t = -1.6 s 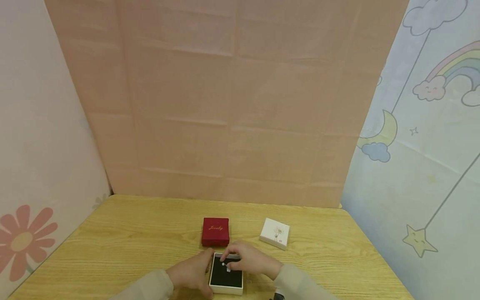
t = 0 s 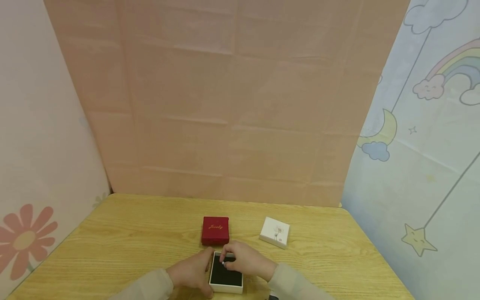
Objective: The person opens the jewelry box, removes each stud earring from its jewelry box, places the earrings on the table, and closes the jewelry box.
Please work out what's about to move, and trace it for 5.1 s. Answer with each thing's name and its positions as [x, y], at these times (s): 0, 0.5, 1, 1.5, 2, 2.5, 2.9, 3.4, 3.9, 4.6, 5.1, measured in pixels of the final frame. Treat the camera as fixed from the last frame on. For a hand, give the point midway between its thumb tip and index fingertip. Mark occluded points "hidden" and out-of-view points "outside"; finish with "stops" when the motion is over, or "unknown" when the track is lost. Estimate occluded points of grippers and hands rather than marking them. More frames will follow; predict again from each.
pearl and flower stud earring: [223, 263] [224, 264] [223, 264] [225, 263] [226, 257] [242, 254] [252, 257] [259, 264] [259, 269] stops
right hand: [226, 269] [225, 269] [225, 269] [225, 268] [228, 258] [244, 254] [256, 256] [261, 265] [262, 271] stops

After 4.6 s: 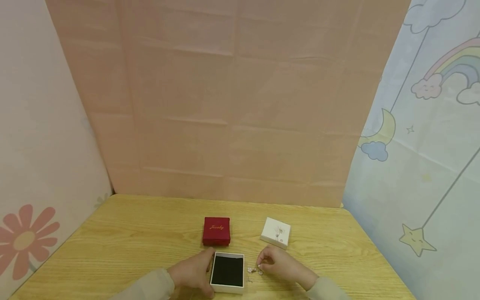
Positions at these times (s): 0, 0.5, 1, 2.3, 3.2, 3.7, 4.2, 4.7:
white jewelry box base with black insert: [228, 272] [228, 272] [228, 272] [228, 272] [228, 272] [228, 272] [228, 255] [237, 229]
left hand: [217, 283] [217, 283] [217, 283] [217, 282] [217, 280] [218, 280] [219, 262] [230, 234]
right hand: [262, 272] [262, 274] [261, 274] [264, 254] stops

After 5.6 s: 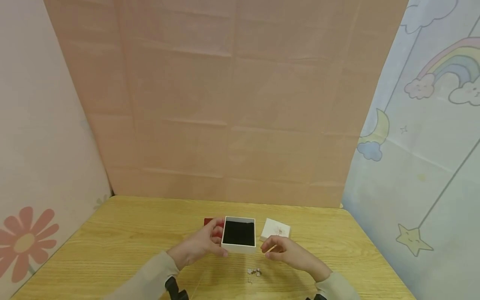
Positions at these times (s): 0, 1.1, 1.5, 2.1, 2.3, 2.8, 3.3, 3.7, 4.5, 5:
white jewelry box base with black insert: [239, 235] [238, 235] [238, 236] [238, 236] [238, 236] [239, 237] [241, 237] [241, 245] [238, 252] [237, 253]
white box lid with floral print: [276, 230] [276, 230] [276, 230] [273, 235] [272, 235] [273, 215] [259, 211] [245, 227] [242, 238] [242, 241]
right hand: [268, 257] [276, 227] [279, 229] [278, 238] [277, 239] [276, 217] [260, 214] [246, 229] [244, 240] [244, 244]

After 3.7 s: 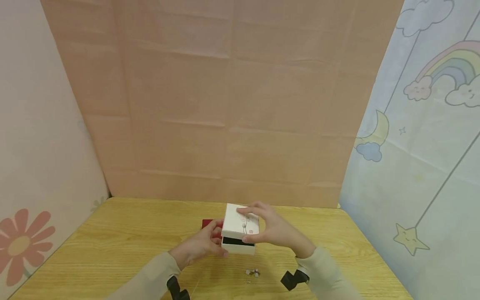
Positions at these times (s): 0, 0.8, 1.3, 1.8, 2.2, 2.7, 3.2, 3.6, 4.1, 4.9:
white jewelry box base with black insert: [238, 244] [235, 251] [234, 252] [234, 252] [235, 250] [239, 249] [249, 233] [257, 230] [255, 240] [255, 246]
white box lid with floral print: [241, 223] [238, 233] [238, 236] [238, 237] [238, 233] [241, 231] [250, 218] [258, 216] [255, 227] [255, 232]
left hand: [230, 240] [229, 243] [229, 243] [230, 243] [229, 241] [232, 239] [242, 225] [249, 225] [252, 239] [255, 244]
right hand: [243, 228] [241, 239] [240, 242] [240, 243] [244, 236] [251, 235] [262, 221] [269, 219] [265, 230] [264, 235]

